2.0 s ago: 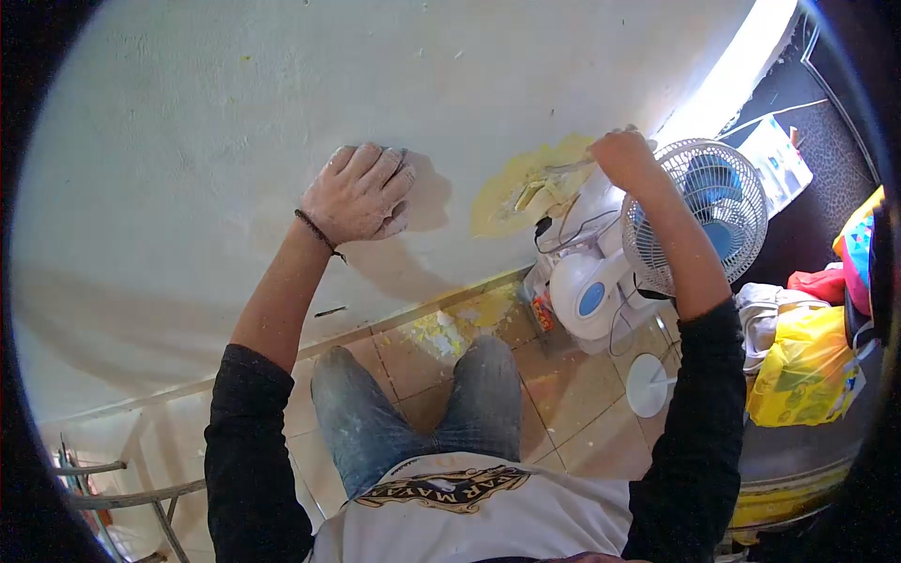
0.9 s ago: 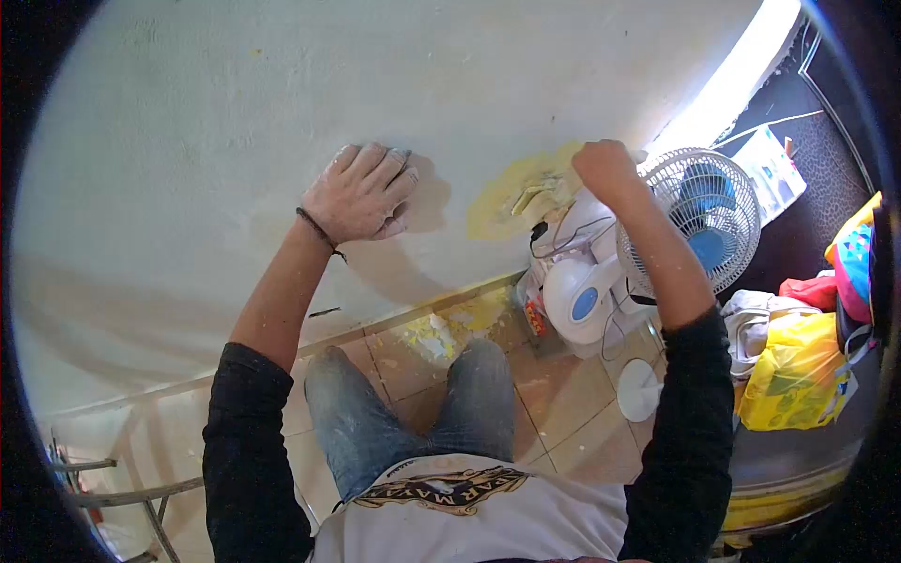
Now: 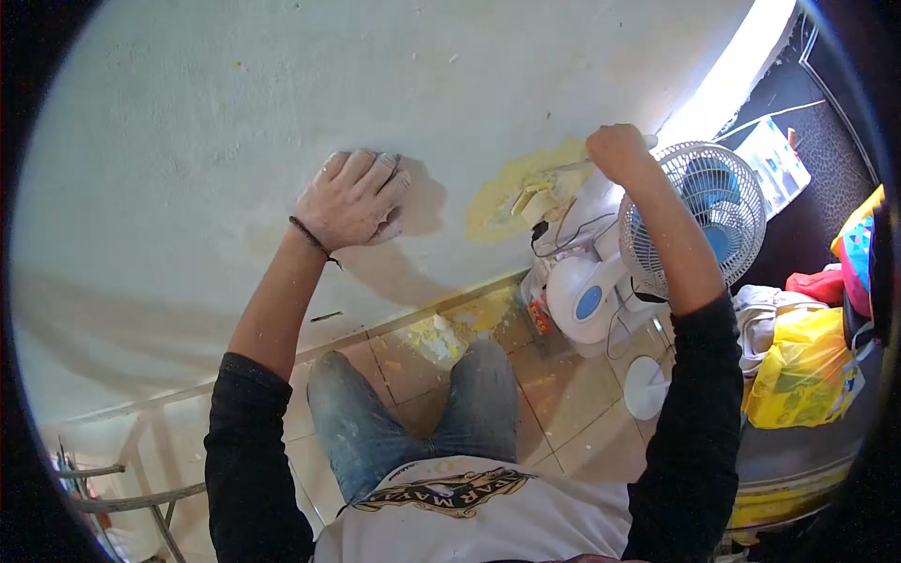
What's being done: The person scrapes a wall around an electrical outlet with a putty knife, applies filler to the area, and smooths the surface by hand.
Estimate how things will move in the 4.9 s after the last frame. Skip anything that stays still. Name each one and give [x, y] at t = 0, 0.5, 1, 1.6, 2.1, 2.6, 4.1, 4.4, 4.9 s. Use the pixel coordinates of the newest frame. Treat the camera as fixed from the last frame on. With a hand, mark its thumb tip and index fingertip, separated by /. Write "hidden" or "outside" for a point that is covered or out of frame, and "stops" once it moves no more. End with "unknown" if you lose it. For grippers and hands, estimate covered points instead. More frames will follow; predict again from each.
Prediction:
paint-stained metal putty knife: [577, 165] [553, 174] [571, 172] [553, 177] [575, 189] [472, 228] [524, 191] [533, 187] [518, 199]
folded blue-gray sandpaper: [387, 220] [386, 219] [388, 221] [384, 221] [387, 167] [376, 158] [381, 164] stops
right hand: [596, 154]/[599, 155] [578, 157]/[579, 157] [591, 157]/[592, 159] [576, 165]/[576, 169] [581, 217]/[584, 212] [469, 227]/[464, 232] [535, 178]/[513, 179] [542, 174]/[519, 182] [535, 178]/[514, 191]

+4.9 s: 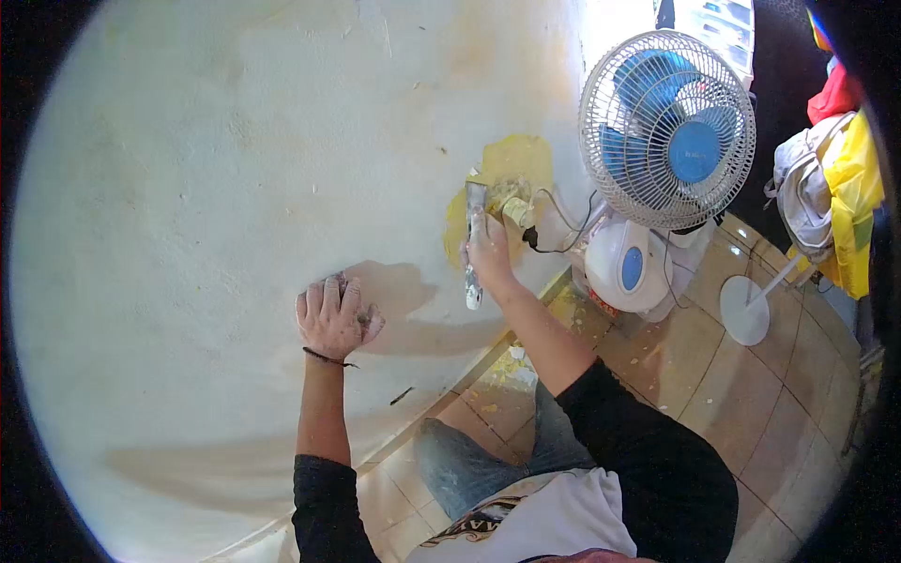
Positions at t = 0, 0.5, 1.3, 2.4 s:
paint-stained metal putty knife: [476, 232] [475, 227] [489, 242] [481, 315]
right hand: [478, 206]/[469, 228] [481, 197]/[467, 221] [488, 207]/[481, 227] [480, 309]/[476, 317]

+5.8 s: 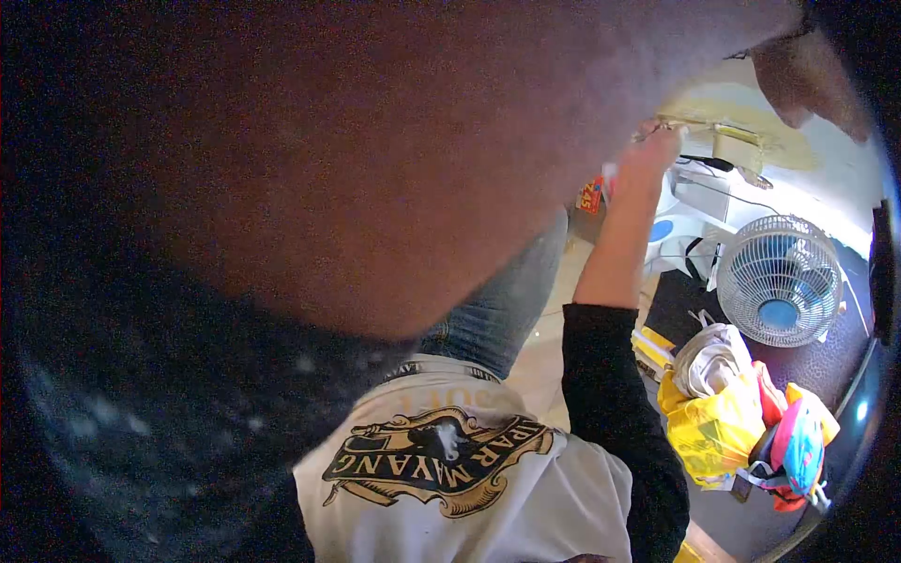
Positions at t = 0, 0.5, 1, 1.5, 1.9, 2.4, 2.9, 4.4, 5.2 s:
paint-stained metal putty knife: [650, 137] [659, 134] [671, 137] [657, 134] [667, 132] [697, 125] [679, 112] [571, 177] [500, 127]
right hand: [682, 127]/[658, 123] [694, 123]/[678, 105] [694, 124]/[683, 116] [696, 127]/[675, 112] [705, 136]/[683, 119] [695, 126]/[690, 122] [678, 112]/[678, 113] [581, 191]/[579, 186] [523, 150]/[517, 129]

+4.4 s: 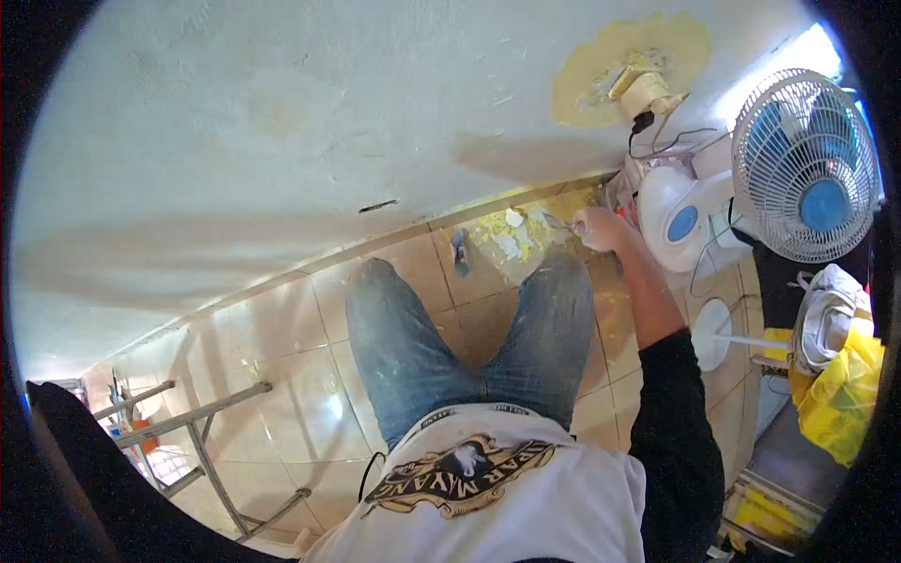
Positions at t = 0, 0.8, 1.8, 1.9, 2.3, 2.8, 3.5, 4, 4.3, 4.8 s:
paint-stained metal putty knife: [566, 225] [456, 222] [437, 257] [424, 212] [432, 253] [431, 226] [469, 284] [458, 254] [437, 239] [568, 212]
left hand: [334, 238]/[337, 200] [150, 285]/[143, 236] [384, 284]/[384, 272] [385, 284]/[385, 272] [385, 271]/[385, 260] [389, 254]/[381, 240] [408, 237]/[389, 209] [375, 241]/[389, 237] [362, 245]/[373, 241] [381, 233]/[379, 232]
right hand: [579, 231]/[579, 228] [477, 228]/[472, 216] [442, 238]/[444, 235] [438, 212]/[438, 208] [437, 232]/[437, 229] [446, 222]/[440, 221] [493, 289]/[488, 281] [456, 263]/[466, 256] [447, 245]/[455, 246] [566, 219]/[569, 226]

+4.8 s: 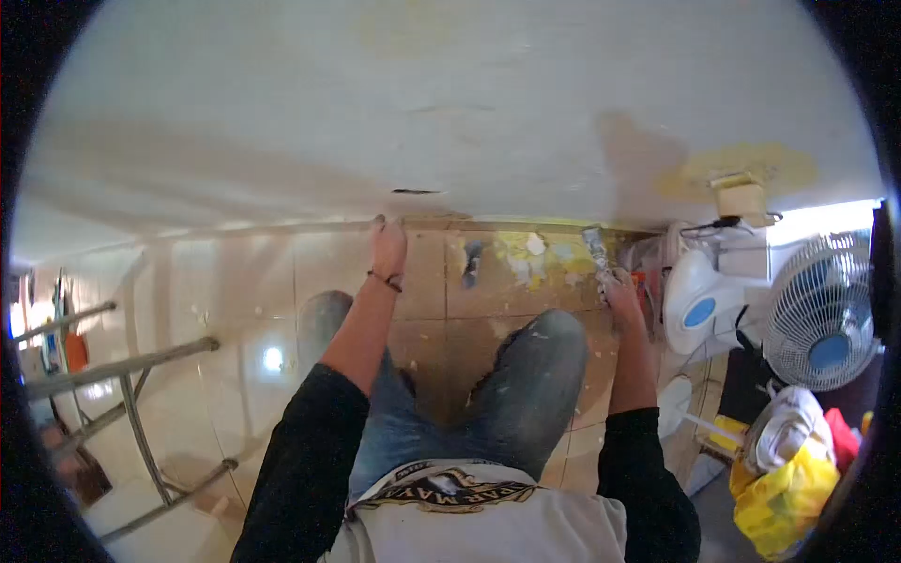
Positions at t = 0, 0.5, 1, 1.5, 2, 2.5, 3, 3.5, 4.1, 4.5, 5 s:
paint-stained metal putty knife: [601, 263] [620, 262] [607, 278] [601, 278] [586, 307] [595, 267] [643, 209] [635, 203] [640, 211] [679, 182] [736, 164]
left hand: [400, 218]/[394, 215] [451, 268]/[447, 242] [581, 138]/[610, 83] [600, 68]/[644, 4] [555, 68]/[600, 11] [652, 203]/[691, 184] [744, 106]/[777, 98] [765, 111]/[800, 97] [755, 88]/[798, 91] [763, 94]/[808, 106] [775, 98]/[822, 121]
right hand: [598, 270]/[597, 277] [609, 261]/[621, 261] [605, 282]/[617, 274] [590, 296]/[593, 289] [582, 307]/[589, 298] [584, 294]/[598, 287] [629, 242]/[647, 230] [623, 237]/[643, 228] [625, 240]/[646, 227] [661, 211]/[682, 203] [705, 203]/[729, 193]

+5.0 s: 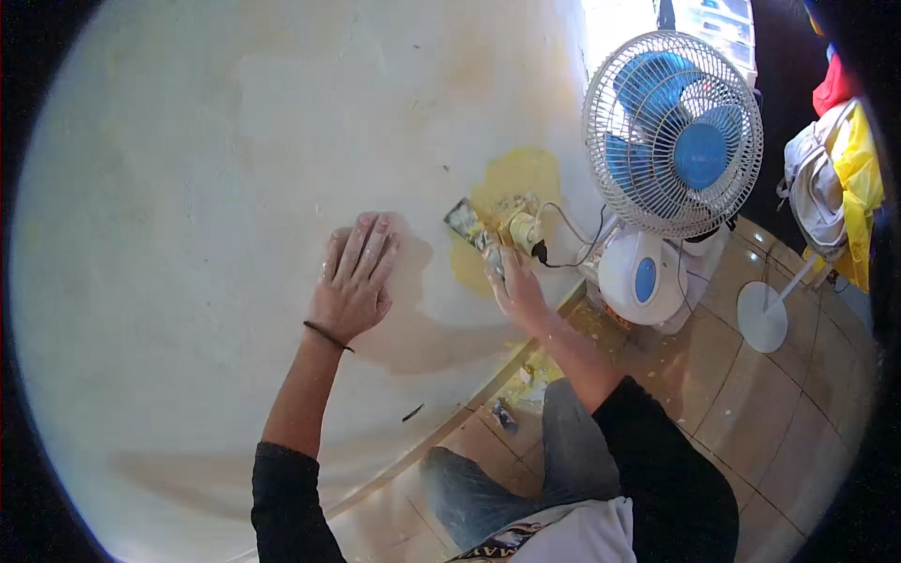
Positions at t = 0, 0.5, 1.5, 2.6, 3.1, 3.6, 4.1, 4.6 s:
paint-stained metal putty knife: [483, 239] [498, 249] [509, 198] [496, 292] [495, 294] [514, 306] [533, 283] [537, 270]
right hand: [495, 280]/[502, 253] [500, 277]/[509, 255] [489, 208]/[491, 217] [492, 317]/[504, 295] [494, 316]/[505, 301] [501, 319]/[511, 317] [525, 283]/[535, 284] [531, 279]/[543, 276]

